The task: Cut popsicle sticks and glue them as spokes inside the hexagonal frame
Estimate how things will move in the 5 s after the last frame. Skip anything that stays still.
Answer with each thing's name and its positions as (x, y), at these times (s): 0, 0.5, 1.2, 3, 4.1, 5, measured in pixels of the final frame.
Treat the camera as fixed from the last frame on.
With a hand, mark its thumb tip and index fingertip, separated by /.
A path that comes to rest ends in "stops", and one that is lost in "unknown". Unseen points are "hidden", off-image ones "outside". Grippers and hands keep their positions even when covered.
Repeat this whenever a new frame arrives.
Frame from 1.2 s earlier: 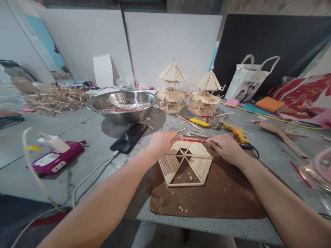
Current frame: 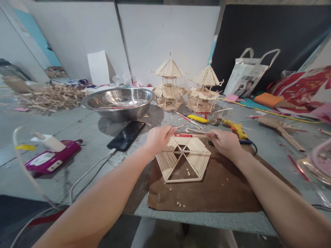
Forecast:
red chopstick wrapper: (184, 136) (173, 126) (155, 111) (191, 130) stops
wooden stick: (197, 136) (202, 128) (204, 124) (192, 133) (195, 132) (192, 135)
wooden stick: hidden (202, 130) (204, 125) (193, 134) (190, 129) (196, 128)
left hand: (175, 129)/(168, 138) (160, 120)/(156, 128) (147, 117)/(147, 122) (155, 121)/(145, 116) (187, 153)/(189, 141) (177, 136)/(175, 137)
right hand: (207, 135)/(211, 139) (219, 127)/(225, 137) (222, 125)/(226, 134) (210, 132)/(211, 135) (212, 129)/(214, 134) (206, 132)/(209, 137)

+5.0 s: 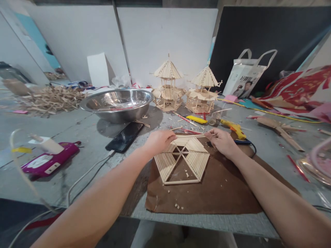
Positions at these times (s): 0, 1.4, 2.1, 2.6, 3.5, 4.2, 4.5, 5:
wooden stick: (190, 136) (192, 151) (195, 173) (193, 176) (192, 179) stops
left hand: (176, 137)/(174, 139) (187, 157)/(181, 160) (185, 177)/(186, 177) (185, 181)/(184, 181) (182, 183)/(182, 183) stops
right hand: (205, 134)/(207, 138) (200, 150)/(198, 151) (204, 173)/(205, 174) (203, 174)/(202, 177) (203, 180)/(202, 182) stops

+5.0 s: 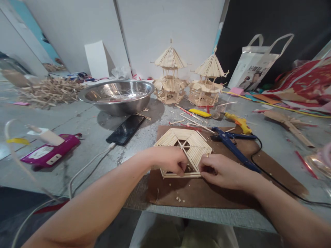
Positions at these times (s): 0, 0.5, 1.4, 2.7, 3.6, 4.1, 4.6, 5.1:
blue cutting pliers: (229, 143) (229, 143) (229, 143) (228, 141) (225, 121) (228, 122) (229, 123) (236, 128)
wooden stick: (192, 174) (192, 174) (195, 164) (199, 129) (203, 116) (208, 126) (195, 110) (200, 114)
left hand: (182, 175)/(181, 177) (181, 175)/(181, 176) (192, 167)/(187, 168) (185, 136)/(179, 144) (186, 130)/(188, 135) (192, 136)/(190, 143) (186, 127)/(186, 135) (192, 131)/(192, 139)
right hand: (205, 174)/(203, 176) (204, 173)/(204, 176) (203, 167)/(203, 168) (226, 149)/(236, 151) (225, 138)/(222, 137) (225, 142)/(219, 136) (223, 146)/(218, 140) (223, 157)/(209, 142)

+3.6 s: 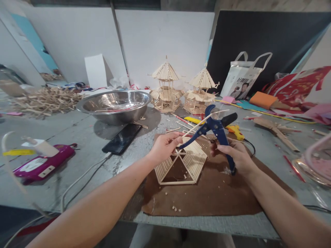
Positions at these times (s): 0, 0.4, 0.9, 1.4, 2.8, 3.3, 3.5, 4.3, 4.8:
blue cutting pliers: (216, 130) (219, 131) (219, 132) (224, 137) (199, 149) stops
wooden stick: (198, 125) (202, 134) (189, 119) (194, 123) (206, 134) stops
left hand: (182, 138)/(184, 143) (187, 144)/(186, 151) (181, 135)/(182, 144) (188, 139)/(187, 147) (185, 150)/(190, 154) (185, 149)/(190, 155) (185, 149)/(189, 156) (188, 148)/(186, 159) (189, 148)/(187, 157)
right hand: (218, 146)/(216, 145) (218, 149)/(212, 143) (216, 153)/(212, 148) (216, 164)/(203, 149) (204, 161)/(199, 142) (203, 160)/(199, 144) (203, 161)/(199, 144) (208, 160)/(201, 144) (205, 160)/(200, 146)

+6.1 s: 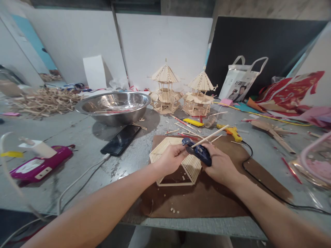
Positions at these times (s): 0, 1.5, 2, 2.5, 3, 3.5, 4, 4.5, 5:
left hand: (191, 151)/(193, 159) (192, 152)/(193, 158) (192, 153)/(191, 162) (193, 152)/(186, 161) (194, 152)/(192, 160) (193, 152)/(192, 161) (192, 152)/(194, 158) (194, 154)/(192, 161) (192, 154)/(185, 163)

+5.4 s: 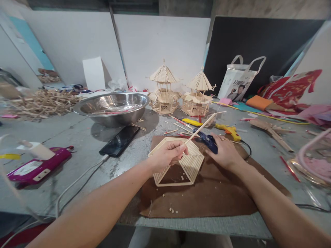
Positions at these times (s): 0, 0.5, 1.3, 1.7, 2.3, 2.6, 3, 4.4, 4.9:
blue cutting pliers: (208, 141) (215, 144) (220, 148) stops
wooden stick: (198, 132) (194, 136) (192, 154) (192, 155) (192, 156) (193, 156) (186, 160) (188, 174) (186, 178)
cut piece of wooden stick: hidden hidden hidden hidden hidden (200, 156) (205, 144) (200, 146) (200, 146)
left hand: (187, 146)/(187, 155) (184, 146)/(183, 153) (187, 158)/(186, 158) (185, 160)/(185, 160) (185, 160)/(185, 161) (190, 158)/(185, 165) (187, 160)/(185, 162) (182, 178)/(183, 178) (179, 182)/(181, 182)
right hand: (208, 150)/(210, 134) (213, 146)/(221, 141) (195, 157)/(194, 153) (195, 158)/(195, 157) (195, 157)/(199, 161) (199, 156)/(200, 158) (206, 145)/(204, 144) (193, 175)/(194, 176) (195, 175)/(194, 176)

